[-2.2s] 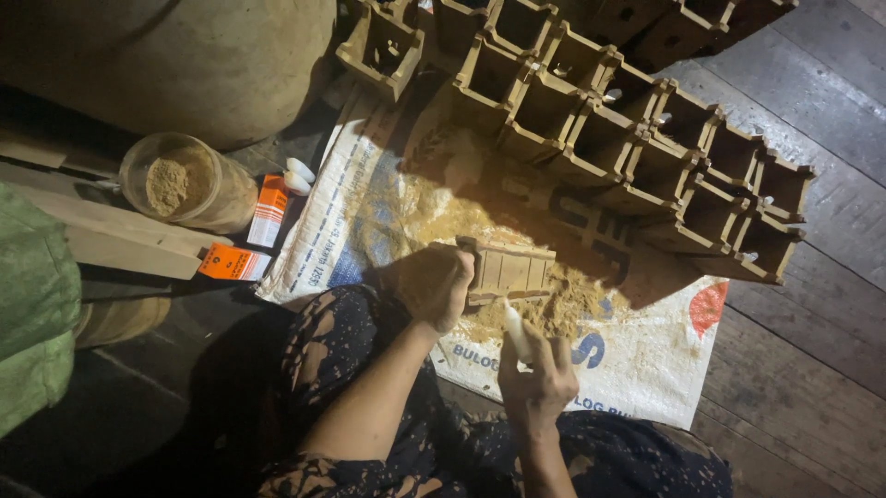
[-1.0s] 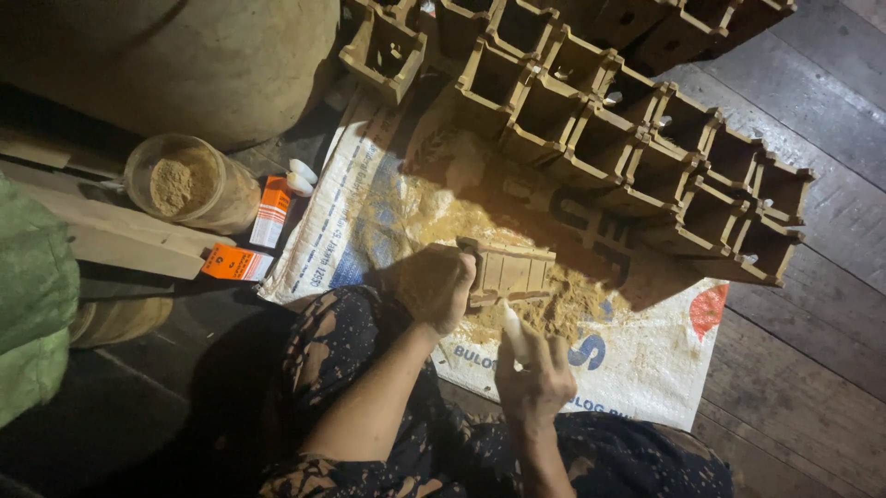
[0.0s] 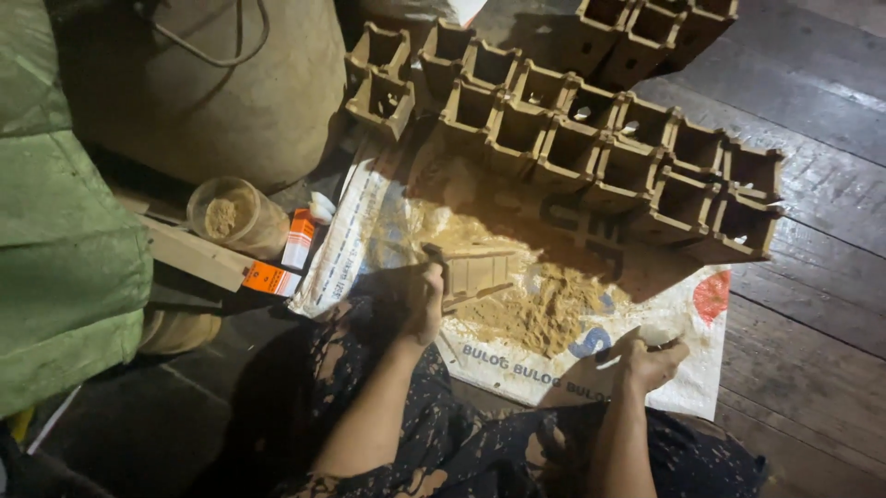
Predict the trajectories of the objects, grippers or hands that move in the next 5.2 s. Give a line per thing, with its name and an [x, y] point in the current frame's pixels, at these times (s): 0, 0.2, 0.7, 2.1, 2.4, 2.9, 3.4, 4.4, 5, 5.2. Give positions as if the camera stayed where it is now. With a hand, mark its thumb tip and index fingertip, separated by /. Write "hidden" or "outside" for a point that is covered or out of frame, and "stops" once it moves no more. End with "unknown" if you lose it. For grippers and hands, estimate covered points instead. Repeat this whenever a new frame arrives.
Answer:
grooved wooden box: [471, 275] [455, 254] [467, 279] [486, 305] [431, 255] [440, 253] [469, 270] [489, 288] stops
left hand: [427, 271]/[454, 287] [467, 290]/[453, 228] [398, 272]/[455, 250] [477, 309]/[476, 294] [417, 266]/[404, 257] [414, 255]/[405, 247] [445, 270]/[445, 268] [463, 273]/[472, 270] stops
right hand: [642, 347]/[670, 340] [650, 346]/[690, 343] [548, 324]/[561, 311] [563, 315]/[541, 308] [495, 315]/[515, 290] [463, 307]/[476, 273] [573, 314]/[557, 291] [515, 309]/[525, 297] [515, 315]/[525, 308] [508, 318]/[522, 307]

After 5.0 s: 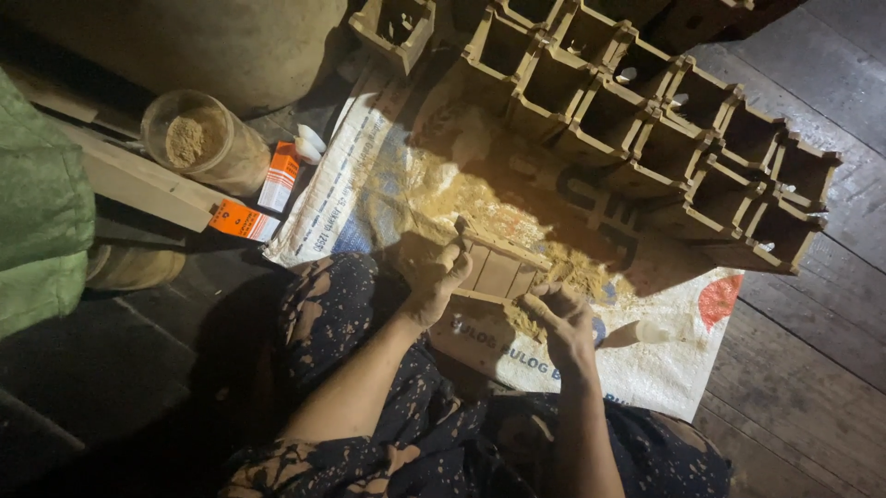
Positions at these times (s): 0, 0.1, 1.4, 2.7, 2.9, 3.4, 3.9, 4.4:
left hand: [468, 256]/[470, 246] [467, 254]/[471, 241] [466, 259]/[473, 251] [464, 249]/[455, 273] [468, 249]/[457, 269] [461, 246]/[463, 254] [464, 233]/[467, 227] [462, 234]/[459, 222]
right hand: [515, 300]/[527, 294] [507, 303]/[524, 291] [511, 300]/[527, 289] [534, 286]/[536, 293] [501, 290]/[504, 283] [492, 297]/[508, 277] [500, 299]/[501, 287] [554, 291]/[558, 310]

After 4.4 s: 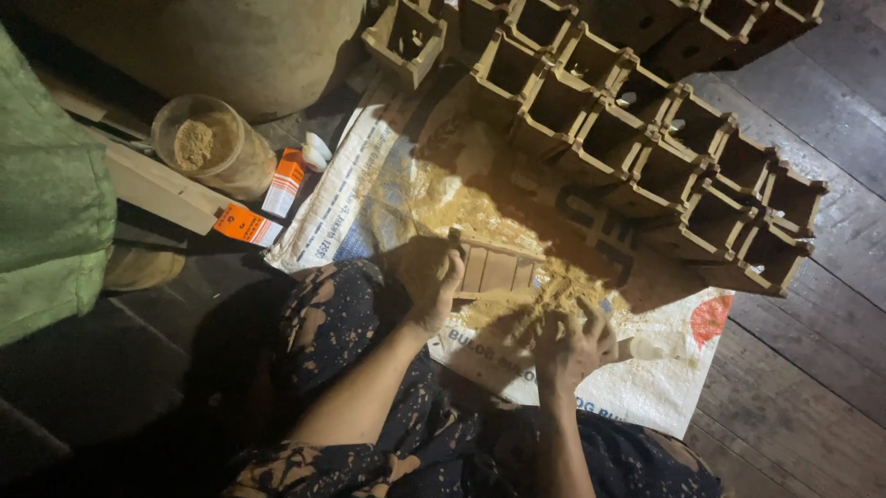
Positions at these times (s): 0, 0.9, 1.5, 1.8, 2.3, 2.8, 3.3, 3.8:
grooved wooden box: [494, 270] [498, 272] [499, 274] [500, 279] [500, 271] [504, 272] [508, 282] [509, 282]
left hand: [468, 247]/[464, 234] [477, 250]/[474, 248] [465, 257]/[468, 269] [490, 261]/[497, 276] [469, 257]/[483, 270] [468, 257]/[478, 260] [480, 261]/[482, 282] [471, 255]/[488, 289]
right hand: [554, 305]/[557, 325] [473, 315]/[479, 301] [548, 315]/[549, 324] [497, 296]/[499, 300] [464, 312]/[471, 293] [559, 326]/[557, 324] [520, 298]/[518, 310] [473, 319]/[474, 309]

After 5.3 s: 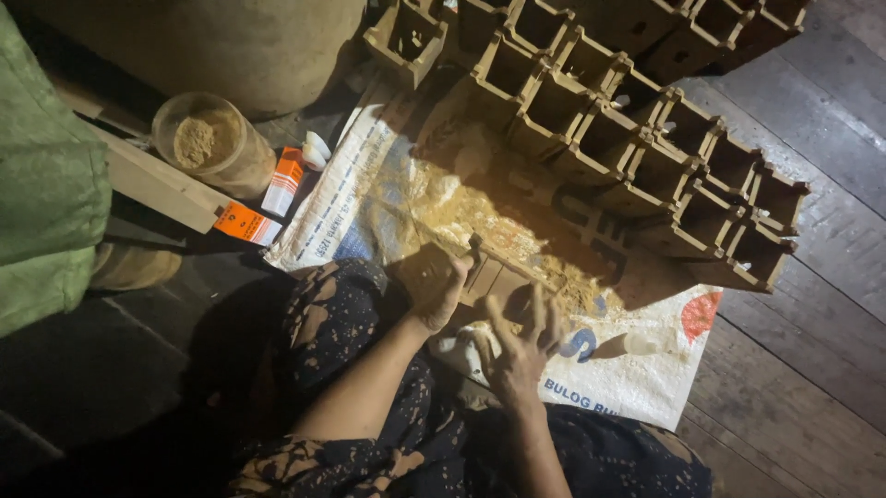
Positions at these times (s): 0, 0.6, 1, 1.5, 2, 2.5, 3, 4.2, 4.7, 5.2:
left hand: [470, 270]/[469, 288] [465, 252]/[469, 267] [466, 258]/[470, 264] [463, 257]/[477, 262] [457, 260]/[480, 256] [455, 262]/[475, 257] [436, 242]/[418, 267] [468, 263]/[481, 290] [456, 260]/[461, 280] [440, 258]/[431, 270]
right hand: [475, 325]/[487, 300] [541, 317]/[543, 309] [531, 328]/[549, 307] [535, 322]/[559, 300] [471, 317]/[475, 298] [456, 320]/[468, 296] [536, 332]/[541, 324] [484, 325]/[469, 310] [513, 320]/[515, 315] [545, 342]/[543, 333]

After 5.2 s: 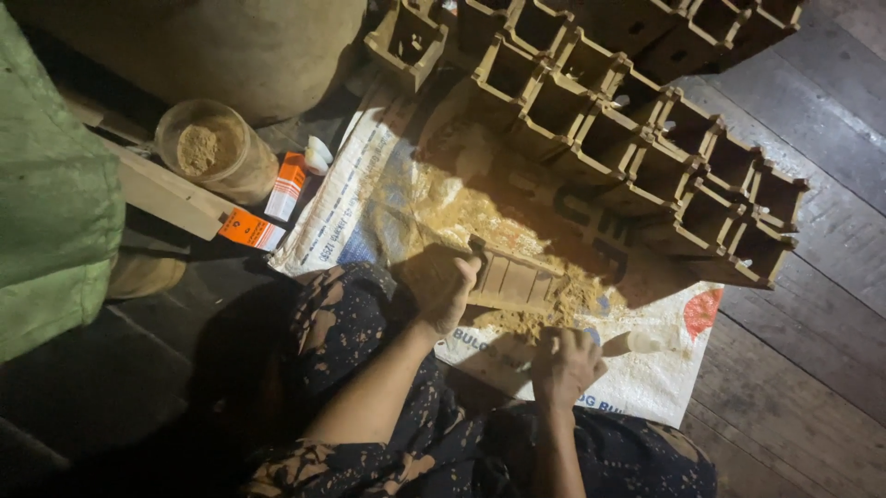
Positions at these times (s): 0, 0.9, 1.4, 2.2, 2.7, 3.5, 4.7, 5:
grooved wooden box: [515, 281] [517, 283] [516, 285] [516, 291] [510, 288] [508, 278] [517, 298] [516, 300]
left hand: [444, 258]/[435, 270] [475, 271]/[478, 295] [476, 264]/[498, 263] [459, 266]/[461, 281] [458, 258]/[475, 254] [473, 253]/[491, 274] [484, 274]/[461, 292] [475, 269]/[494, 265]
right hand: [549, 339]/[547, 331] [479, 313]/[475, 304] [488, 324]/[492, 309] [545, 320]/[565, 302] [522, 330]/[546, 305] [536, 345]/[537, 333] [543, 337]/[551, 320] [540, 333]/[559, 317]

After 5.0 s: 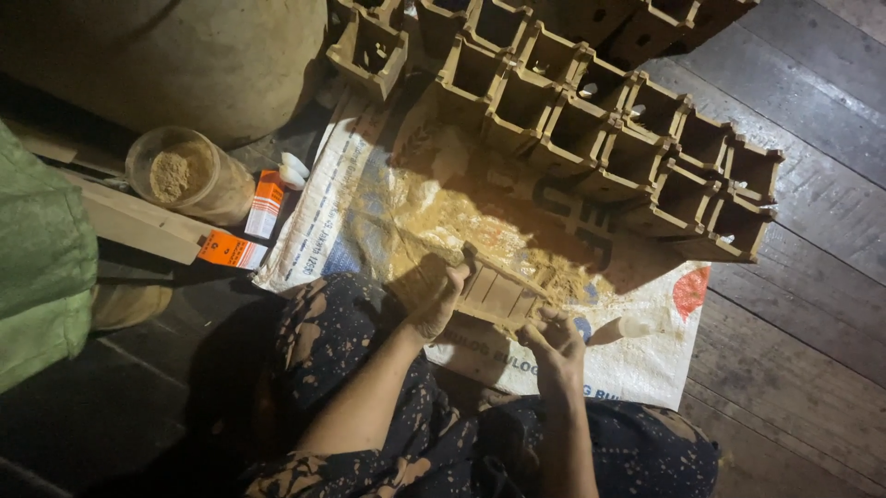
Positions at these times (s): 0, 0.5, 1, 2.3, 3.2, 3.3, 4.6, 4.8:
grooved wooden box: [498, 295] [498, 293] [501, 297] [487, 267] stops
small white glue bottle: [638, 325] [638, 325] [638, 325] [484, 323] [471, 327] stops
left hand: [453, 268]/[475, 262] [457, 264]/[472, 262] [457, 265]/[485, 252] [436, 252]/[432, 280] [441, 250]/[434, 280] [443, 251]/[438, 279] [438, 254]/[447, 279] [438, 254]/[450, 284]
right hand: [525, 325]/[543, 308] [524, 332]/[543, 307] [505, 325]/[538, 300] [481, 329]/[493, 315] [476, 328]/[478, 314] stops

